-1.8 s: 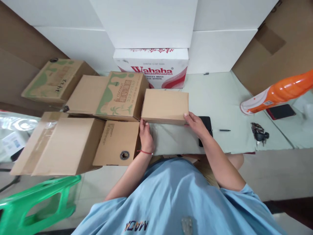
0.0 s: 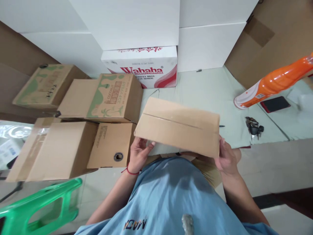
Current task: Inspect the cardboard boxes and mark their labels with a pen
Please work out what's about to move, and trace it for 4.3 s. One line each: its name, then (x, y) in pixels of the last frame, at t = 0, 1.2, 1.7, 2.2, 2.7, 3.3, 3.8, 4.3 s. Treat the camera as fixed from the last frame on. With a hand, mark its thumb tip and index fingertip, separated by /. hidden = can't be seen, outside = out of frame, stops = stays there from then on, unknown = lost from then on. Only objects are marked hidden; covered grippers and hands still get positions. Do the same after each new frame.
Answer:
small plain cardboard box: (179, 127) (169, 136) (169, 136) (168, 124) (172, 124) (175, 125) (180, 128) (179, 128)
pen: (222, 126) (222, 126) (222, 126) (222, 126) (218, 125) (195, 104) (173, 108) (173, 109)
left hand: (154, 143)/(150, 136) (151, 138)/(148, 130) (150, 142)/(144, 133) (138, 144)/(138, 123) (166, 147)/(161, 132) (173, 151)/(165, 138) (180, 155)/(167, 143) (179, 153)/(167, 143)
right hand: (222, 137)/(204, 133) (204, 154)/(197, 137) (195, 159)/(187, 147) (175, 167)/(159, 154) (220, 127)/(218, 124) (179, 104)/(180, 101) (160, 109)/(162, 110) (161, 109)/(163, 114)

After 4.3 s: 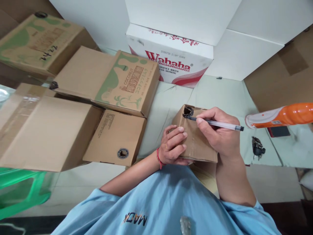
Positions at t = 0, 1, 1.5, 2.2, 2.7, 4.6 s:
small plain cardboard box: (195, 136) (194, 135) (193, 137) (200, 138) (210, 142) hidden
pen: (217, 123) (218, 120) (220, 127) (236, 143) (234, 148) (234, 148)
black smartphone: (217, 142) (217, 142) (217, 142) (217, 142) (214, 136) (205, 153)
left hand: (192, 162)/(179, 149) (192, 163)/(184, 152) (193, 163)/(184, 152) (190, 163)/(182, 151) (190, 160)/(186, 149) unknown
right hand: (198, 118)/(198, 123) (204, 114)/(201, 115) (202, 120)/(200, 122) (231, 139)/(230, 136) (210, 143)/(218, 138) (186, 162)/(227, 148)

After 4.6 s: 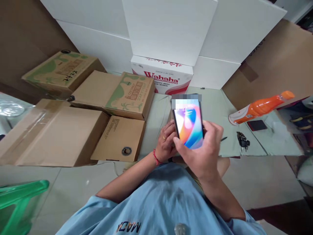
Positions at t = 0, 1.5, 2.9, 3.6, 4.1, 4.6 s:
small plain cardboard box: hidden (167, 132) (222, 95) stops
flat brown box with round black mark: (119, 139) (119, 139) (119, 139) (123, 136) (140, 144) (151, 142)
black smartphone: (188, 123) (201, 138) stops
right hand: (178, 136)/(202, 121) (190, 135)/(186, 132) (233, 103)/(232, 107) (152, 140)/(152, 136) (158, 159)/(156, 165) (166, 156)/(165, 160)

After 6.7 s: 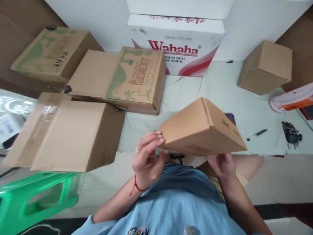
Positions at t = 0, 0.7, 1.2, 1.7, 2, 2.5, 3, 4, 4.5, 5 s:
flat brown box with round black mark: (202, 129) (190, 132) (193, 137) (196, 136) (205, 135) (186, 140) (186, 138) (181, 140) stops
pen: (257, 134) (257, 134) (257, 134) (257, 134) (257, 134) (257, 134) (255, 134) (217, 130) (212, 130) (213, 131)
left hand: (167, 149)/(164, 140) (156, 148)/(153, 139) (152, 150)/(153, 142) (154, 150)/(153, 137) (163, 169)/(163, 147) (165, 147)/(161, 136) (188, 160)/(191, 141) (190, 164)/(194, 142) stops
right hand: (223, 143)/(215, 133) (215, 144)/(214, 132) (216, 167)/(222, 143) (219, 148)/(218, 138) (224, 146)/(224, 138) (243, 141)/(242, 134) (257, 135)/(254, 134) (202, 126)/(199, 128) stops

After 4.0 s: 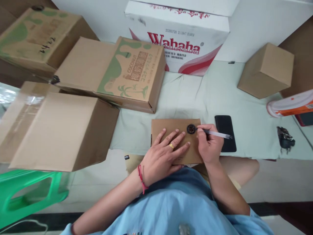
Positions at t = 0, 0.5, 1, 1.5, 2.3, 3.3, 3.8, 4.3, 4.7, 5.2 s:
pen: (214, 133) (210, 133) (211, 133) (216, 137) (207, 137) stops
black smartphone: (225, 133) (225, 133) (225, 133) (225, 133) (225, 133) (224, 132) (223, 131) (210, 142) (192, 141) (227, 133)
left hand: (184, 165)/(190, 144) (184, 167)/(189, 145) (186, 167)/(189, 145) (186, 167)/(189, 146) (186, 167)/(189, 145) (181, 160)/(187, 142) (184, 161)/(188, 141) (184, 160)/(189, 141) (183, 157)/(185, 145) (185, 161)/(189, 141)
right hand: (199, 127)/(196, 129) (195, 128)/(193, 128) (197, 128)/(195, 127) (203, 132)/(201, 132) (194, 132)/(192, 134) (221, 135)/(238, 129) (215, 138)/(232, 134) (201, 153)/(218, 141) (183, 152)/(202, 137) (215, 139)/(234, 132)

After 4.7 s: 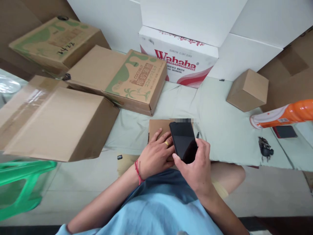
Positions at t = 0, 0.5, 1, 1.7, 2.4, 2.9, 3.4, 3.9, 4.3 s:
small plain cardboard box: (248, 90) (248, 90) (248, 90) (248, 90) (248, 90) (248, 90) (253, 86) (248, 87) (248, 87)
flat brown box with round black mark: (169, 138) (172, 139) (172, 141) (163, 149) (220, 108) (222, 90) (219, 89) stops
black smartphone: (184, 140) (215, 137) (214, 144) stops
left hand: (176, 158)/(178, 147) (177, 163)/(182, 143) (168, 158)/(182, 146) (144, 159)/(164, 154) (156, 140)/(159, 134) (156, 140)/(160, 133) (156, 141)/(161, 134) (156, 141)/(160, 134) (147, 132)/(148, 126)
right hand: (176, 152)/(193, 139) (205, 142)/(222, 138) (208, 146)/(219, 142) unknown

